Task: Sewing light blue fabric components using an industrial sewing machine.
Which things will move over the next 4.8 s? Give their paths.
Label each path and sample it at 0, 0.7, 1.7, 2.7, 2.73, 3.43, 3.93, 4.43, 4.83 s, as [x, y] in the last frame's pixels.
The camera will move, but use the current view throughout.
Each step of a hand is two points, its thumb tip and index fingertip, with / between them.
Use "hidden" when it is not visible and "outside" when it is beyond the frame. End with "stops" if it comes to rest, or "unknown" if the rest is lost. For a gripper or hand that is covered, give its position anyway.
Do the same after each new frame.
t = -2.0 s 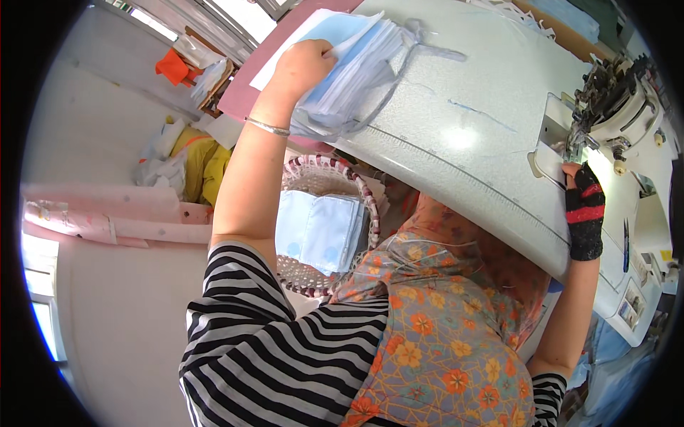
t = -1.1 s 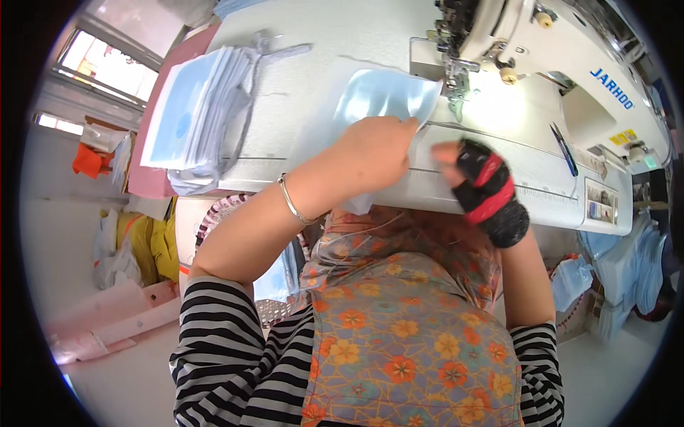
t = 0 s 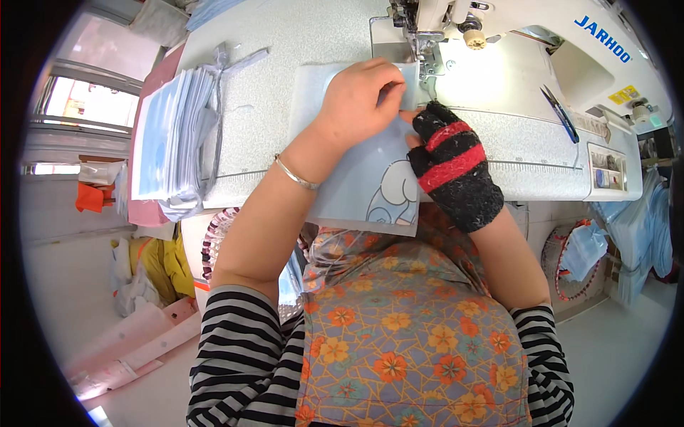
light blue fabric panel with cartoon print and clear plastic layer: [358, 147] [351, 146] [375, 134] [364, 78] [364, 73] [352, 32] [353, 30] [344, 90] [351, 102]
left hand: [399, 93]/[393, 90] [387, 107]/[392, 84] [412, 94]/[416, 69] [406, 125]/[415, 101] [403, 122]/[414, 101] [388, 78]/[407, 67] [389, 74]/[412, 62] [406, 105]/[410, 72] [421, 124]/[416, 85]
right hand: [414, 142]/[403, 115] [412, 152]/[400, 120] [450, 125]/[430, 111] [450, 134]/[424, 107] [451, 133]/[424, 105] [445, 110]/[422, 86] [443, 108]/[421, 87] [442, 101]/[423, 85] [446, 108]/[426, 89]

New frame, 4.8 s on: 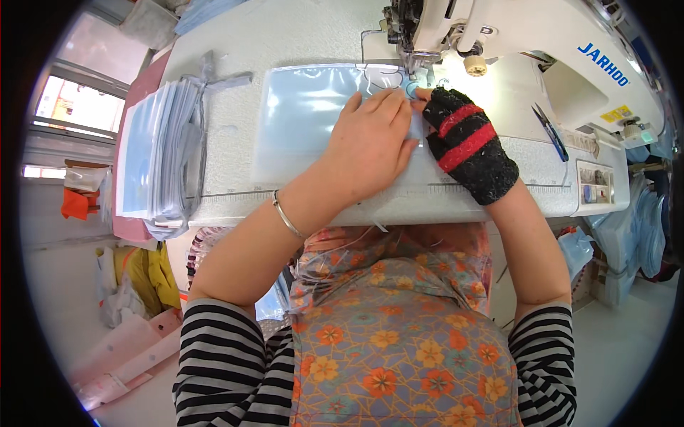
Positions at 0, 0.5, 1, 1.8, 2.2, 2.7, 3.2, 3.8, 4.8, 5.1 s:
light blue fabric panel with cartoon print and clear plastic layer: [340, 120] [337, 88] [333, 68] [359, 147] [381, 151] [371, 126] [366, 83] [353, 57] [335, 70] [331, 52]
left hand: [410, 143]/[407, 103] [394, 126]/[404, 109] [388, 99]/[402, 82] [379, 125]/[388, 103] [413, 166]/[410, 115] [408, 149]/[405, 103] [395, 123]/[405, 101] [385, 110]/[397, 89] [408, 126]/[406, 107] [394, 103]/[396, 89]
right hand: [436, 126]/[416, 107] [437, 128]/[417, 105] [437, 120]/[415, 98] [420, 121]/[410, 107] [436, 124]/[414, 100] [438, 131]/[416, 104] [437, 136]/[417, 107] [428, 126]/[415, 99] [435, 123]/[417, 103] [435, 118]/[416, 102]

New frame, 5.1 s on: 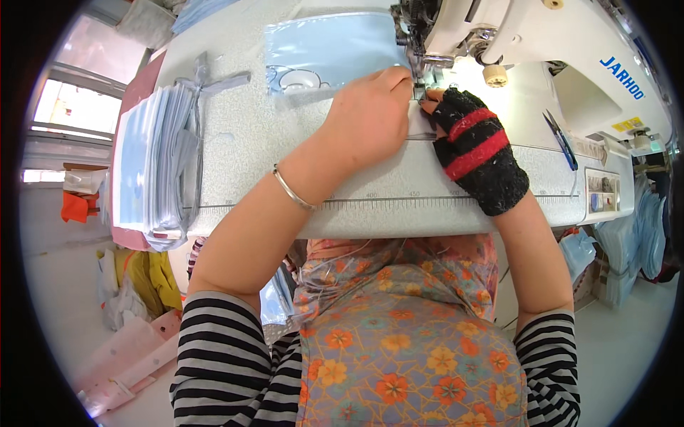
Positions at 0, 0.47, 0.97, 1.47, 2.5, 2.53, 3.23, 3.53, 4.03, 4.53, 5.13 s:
light blue fabric panel with cartoon print and clear plastic layer: [336, 53] [336, 48] [174, 87] [258, 286] [263, 289] [263, 289] [263, 289] [263, 289] [263, 289] hidden hidden
light blue fabric panel with round print and clear plastic layer: [134, 160] [134, 160] [134, 160] [134, 160] [134, 160] [134, 160] [137, 151] [136, 152] [308, 135] [347, 173] [357, 173]
left hand: [403, 107]/[404, 93] [357, 80]/[355, 73] [189, 99]/[180, 88] [271, 278]/[264, 274] [158, 167]/[152, 157] [157, 167]/[152, 157] [147, 154]/[143, 162] [152, 159]/[146, 146] [335, 152]/[338, 120] [397, 139]/[392, 126] [409, 142]/[420, 111]
right hand: [444, 123]/[425, 107] [448, 119]/[434, 112] [445, 108]/[434, 104] [461, 94]/[447, 87] [461, 107]/[448, 100] [461, 106]/[449, 100] [458, 107]/[447, 102] [458, 108]/[446, 101] [455, 118]/[440, 107] [435, 170]/[416, 154] [450, 147]/[431, 127]

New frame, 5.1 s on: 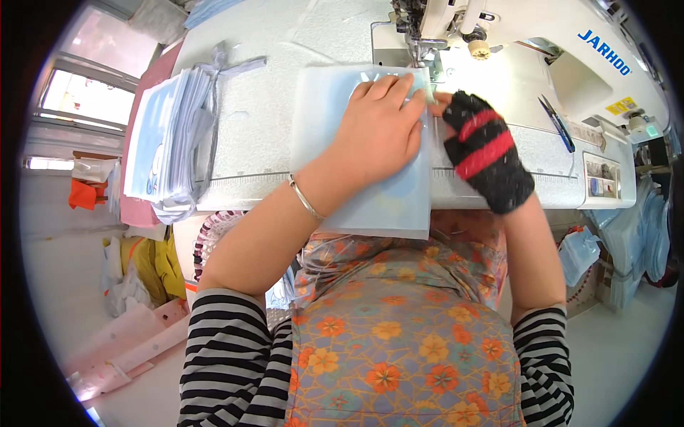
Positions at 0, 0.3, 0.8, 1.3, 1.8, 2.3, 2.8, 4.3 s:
light blue fabric panel with round print and clear plastic layer: [363, 149] [371, 139] [369, 124] [371, 79] [360, 41] [363, 35] [357, 35] [366, 36]
left hand: [413, 123]/[423, 94] [420, 107]/[427, 81] [414, 119]/[413, 88] [404, 129]/[414, 113] [393, 82]/[406, 71] [389, 78]/[408, 68] [300, 17]/[300, 4] [343, 16]/outside
right hand: [452, 129]/[433, 109] [443, 103]/[431, 79] [453, 130]/[430, 107] [450, 127]/[426, 102] [441, 121]/[420, 90] [437, 120]/[420, 88] [436, 122]/[420, 93] [441, 128]/[422, 101]

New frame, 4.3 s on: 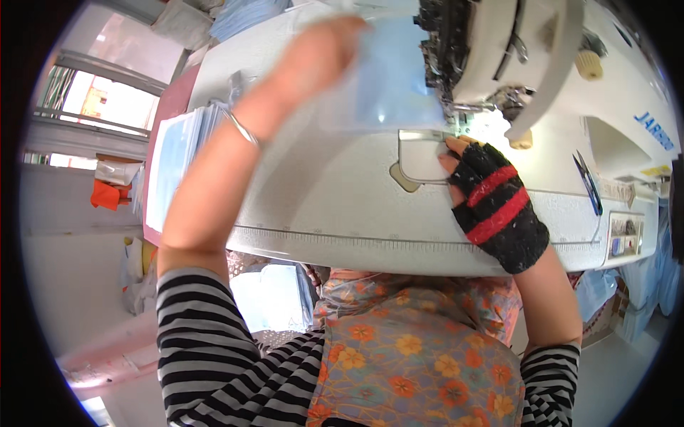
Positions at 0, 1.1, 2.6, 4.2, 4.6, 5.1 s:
light blue fabric panel with round print and clear plastic layer: [383, 75] [370, 169] [362, 116] [401, 150] [393, 114] [381, 100]
left hand: [357, 50]/[366, 26] [436, 165]/[439, 129] [421, 130]/[432, 117] [436, 172]/[442, 136] [420, 148]/[438, 127] [416, 147]/[431, 123]
right hand: [462, 184]/[443, 157] [470, 177]/[451, 159] [466, 165]/[450, 142] [470, 177]/[453, 148] [457, 177]/[448, 149] [453, 172]/[452, 141]

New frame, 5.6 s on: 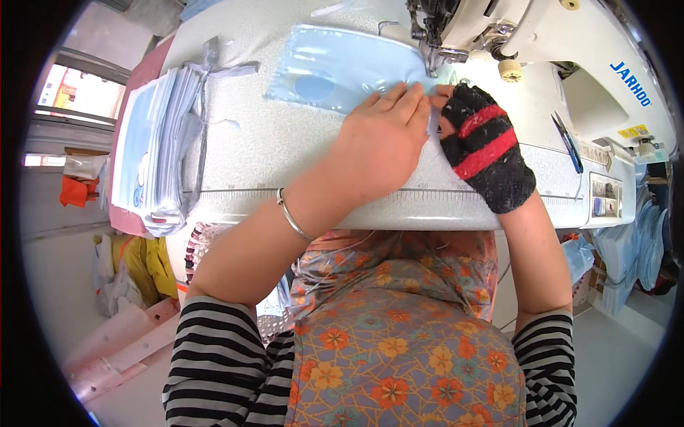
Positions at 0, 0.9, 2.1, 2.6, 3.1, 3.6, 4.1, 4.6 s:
light blue fabric panel with round print and clear plastic layer: [351, 75] [350, 42] [213, 286] [209, 294] [209, 294] [209, 294] hidden hidden
light blue fabric panel with cartoon print and clear plastic layer: [134, 144] [134, 144] [134, 144] [134, 144] [134, 144] [116, 145] [357, 170] [362, 175]
left hand: [417, 135]/[422, 101] [403, 86]/[409, 65] [230, 275]/[223, 263] [162, 151]/[154, 150] [161, 149]/[156, 146] [138, 139]/[138, 131] [416, 183]/[417, 167] [415, 144]/[420, 111]
right hand: [448, 122]/[435, 100] [452, 109]/[441, 98] [478, 86]/[466, 79] [472, 99]/[459, 90] [470, 101]/[457, 92] [465, 101]/[454, 94] [449, 165]/[432, 145] [452, 161]/[433, 141]

